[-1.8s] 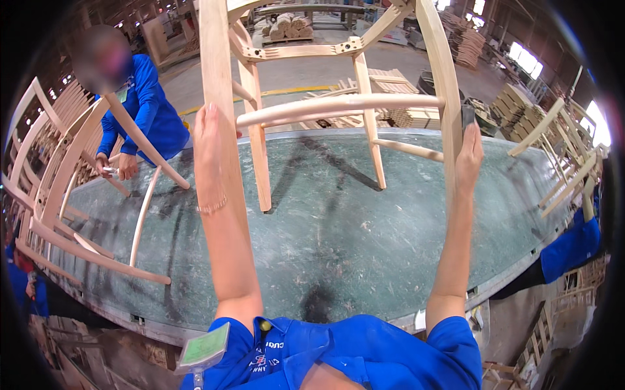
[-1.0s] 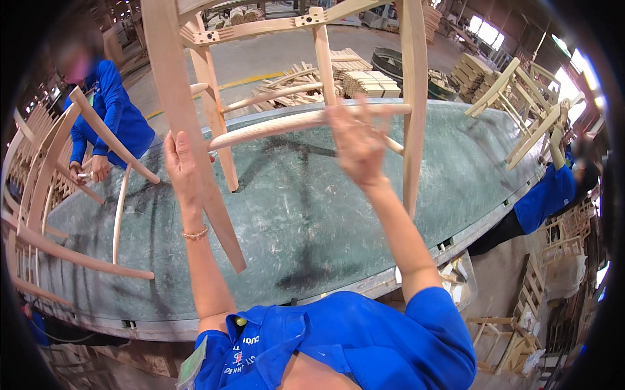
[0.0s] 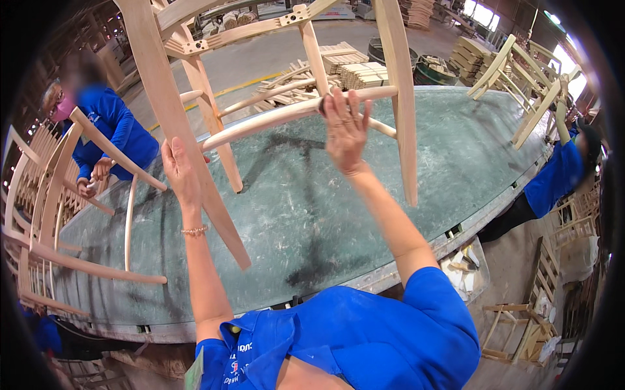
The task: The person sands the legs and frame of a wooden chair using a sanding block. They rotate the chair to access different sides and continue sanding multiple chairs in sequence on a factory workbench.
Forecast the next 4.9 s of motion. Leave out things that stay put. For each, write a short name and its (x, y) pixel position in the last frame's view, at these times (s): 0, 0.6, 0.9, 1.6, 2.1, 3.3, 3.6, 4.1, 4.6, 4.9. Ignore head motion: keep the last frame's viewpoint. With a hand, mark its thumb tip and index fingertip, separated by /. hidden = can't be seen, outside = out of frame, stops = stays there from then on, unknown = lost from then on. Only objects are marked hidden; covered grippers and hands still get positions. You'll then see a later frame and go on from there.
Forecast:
wooden chair frame: (288, 112) (298, 108) (282, 117) (281, 106) (290, 103) (291, 110) (298, 121) (304, 129) (297, 115) (286, 105)
small dark sanding block: (323, 106) (251, 125) (255, 128) (265, 134) (282, 164) (357, 220) (343, 236) (337, 245) (331, 242) (258, 205)
left hand: (174, 139)/(186, 136) (167, 143)/(186, 141) (162, 154)/(178, 149) (168, 161)/(181, 151) (167, 162)/(182, 153) (180, 183)/(197, 171) (175, 182)/(190, 172) (174, 174)/(190, 170) (239, 213)/(229, 211) (241, 215)/(228, 215)
right hand: (331, 116)/(324, 96) (266, 136)/(249, 122) (339, 109)/(333, 90) (281, 144)/(269, 127) (296, 175)/(287, 160) (360, 223)/(355, 217) (346, 240)/(341, 233) (342, 246)/(337, 239) (333, 244)/(327, 239) (266, 213)/(255, 200)

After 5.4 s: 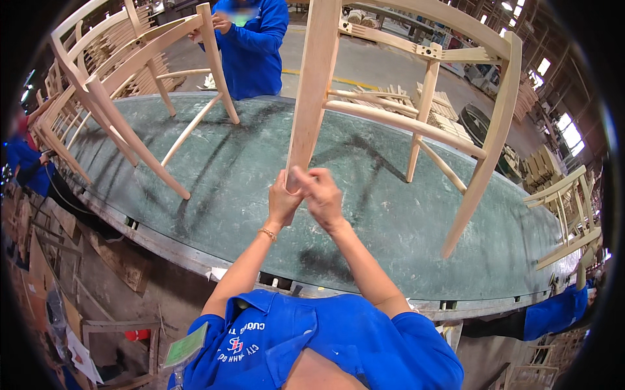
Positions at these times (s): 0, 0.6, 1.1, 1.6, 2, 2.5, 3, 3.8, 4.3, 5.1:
wooden chair frame: (395, 119) (410, 134) (423, 127) (442, 157) (420, 140) (434, 114) (422, 123) (442, 117) (439, 115) (432, 113)
small dark sanding block: (293, 180) hidden hidden hidden (445, 267) (467, 254) (486, 241) (462, 274) (457, 275) (421, 308)
left hand: (306, 186)/(294, 176) (298, 262)/(300, 253) (319, 184)/(312, 173) (321, 218)/(314, 213) (302, 204)/(294, 203) (316, 168)/(313, 171) (291, 186)/(311, 195) (276, 201)/(295, 215) (293, 202)/(296, 208) (278, 213)/(293, 222)
right hand: (301, 188)/(298, 173) (299, 214)/(316, 193) (388, 281)/(412, 270) (405, 328)/(427, 303) (447, 285)/(447, 257) (477, 249)/(473, 236) (484, 247)/(474, 237) (463, 280)/(448, 274) (456, 282)/(451, 269) (439, 308)/(422, 297)

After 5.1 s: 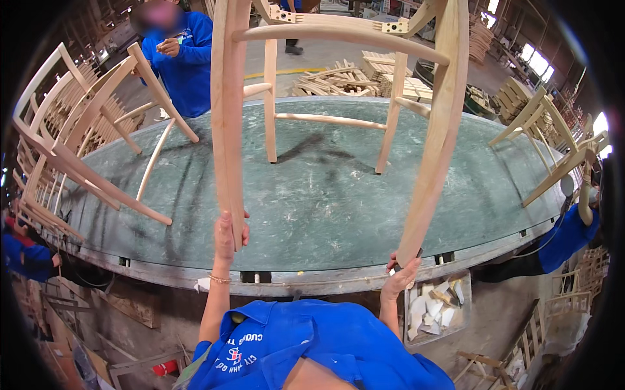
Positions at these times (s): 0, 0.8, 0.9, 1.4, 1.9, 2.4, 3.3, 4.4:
wooden chair frame: (337, 68) (365, 97) (377, 95) (412, 133) (417, 144) (346, 89) (331, 106) (350, 118)
small dark sanding block: (402, 264) (394, 232) hidden hidden hidden hidden hidden hidden
left hand: (220, 210)/(243, 216) (333, 292)/(342, 283) (344, 303)/(354, 287) (270, 155)/(259, 141) (244, 148)/(244, 144) (185, 153)/(178, 151) (177, 209)/(199, 185) (462, 229)/(452, 188)
right hand: (421, 260)/(400, 253) (347, 236)/(345, 219) (337, 252)/(351, 230) (417, 287)/(431, 279) (422, 303)/(438, 281) (411, 212)/(400, 196) (411, 218)/(408, 211) (406, 254)/(390, 231)

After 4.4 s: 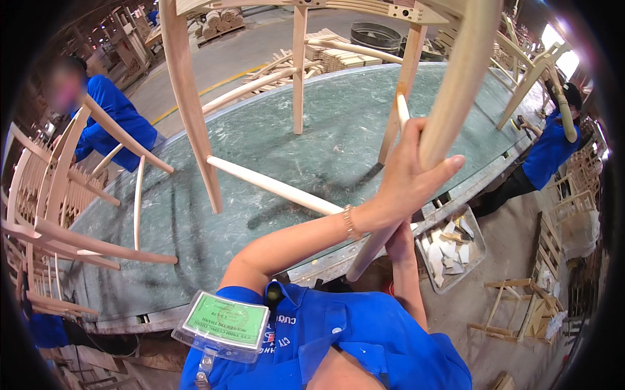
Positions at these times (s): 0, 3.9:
right hand: (408, 208)/(384, 193) (365, 319)/(364, 319)

